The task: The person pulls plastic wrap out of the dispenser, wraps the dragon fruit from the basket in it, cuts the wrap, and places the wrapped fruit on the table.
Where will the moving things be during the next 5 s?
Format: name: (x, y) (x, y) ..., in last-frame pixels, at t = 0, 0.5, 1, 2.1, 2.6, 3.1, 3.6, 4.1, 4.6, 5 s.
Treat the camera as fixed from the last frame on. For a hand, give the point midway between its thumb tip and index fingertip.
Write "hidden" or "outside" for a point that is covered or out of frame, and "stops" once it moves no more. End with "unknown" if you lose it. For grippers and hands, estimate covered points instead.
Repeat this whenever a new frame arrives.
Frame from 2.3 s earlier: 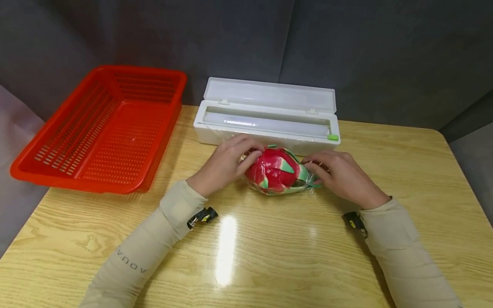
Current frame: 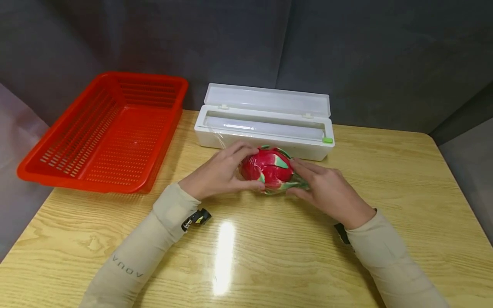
red and green dragon fruit: (270, 170) (268, 169) (267, 169) (265, 172) (264, 174) stops
left hand: (267, 169) (263, 167) (261, 167) (257, 166) stops
right hand: (294, 177) (293, 175) (293, 172) (291, 170) (290, 171) (289, 172) (288, 172) stops

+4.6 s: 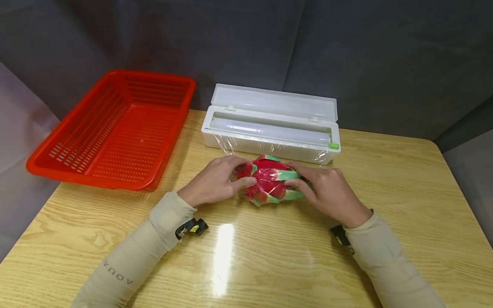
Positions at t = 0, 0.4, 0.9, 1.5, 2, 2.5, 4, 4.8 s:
red and green dragon fruit: (267, 180) (268, 180) (268, 181) (267, 182) (265, 183) (265, 184) (265, 190) (264, 194)
left hand: (260, 171) (260, 169) (260, 171) (258, 175) (256, 175) (257, 173) (251, 181) (250, 183)

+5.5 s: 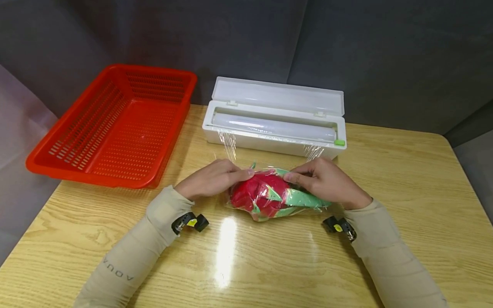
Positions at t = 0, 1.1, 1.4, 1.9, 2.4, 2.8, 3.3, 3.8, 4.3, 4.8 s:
left hand: (252, 182) (251, 183) (255, 184) (255, 185) (254, 184) (254, 181) (253, 186) (235, 188) (242, 183) (262, 178)
right hand: (290, 180) (291, 181) (292, 180) (302, 167) (288, 193) (289, 190) stops

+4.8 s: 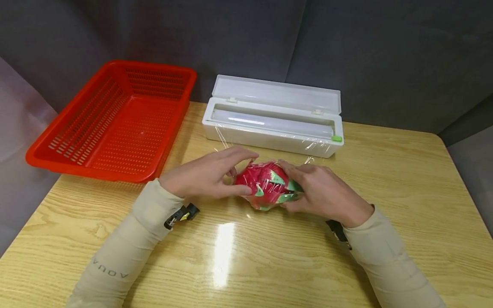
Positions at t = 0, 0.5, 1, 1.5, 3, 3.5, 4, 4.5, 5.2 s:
red and green dragon fruit: (266, 186) (264, 185) (264, 184) (264, 184) (263, 179) stops

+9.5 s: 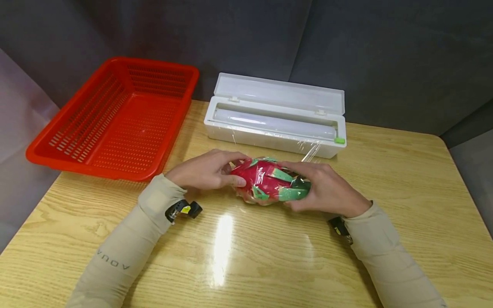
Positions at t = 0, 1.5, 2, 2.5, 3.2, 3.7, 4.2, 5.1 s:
red and green dragon fruit: (267, 181) (266, 186) (266, 187) (265, 189) (265, 190) (265, 192) (265, 194) (265, 196)
left hand: (256, 172) (254, 175) (255, 175) (254, 176) (254, 178) (254, 179) (253, 182) (254, 186)
right hand: (289, 183) (288, 187) (288, 188) (287, 189) (286, 191) (287, 192) stops

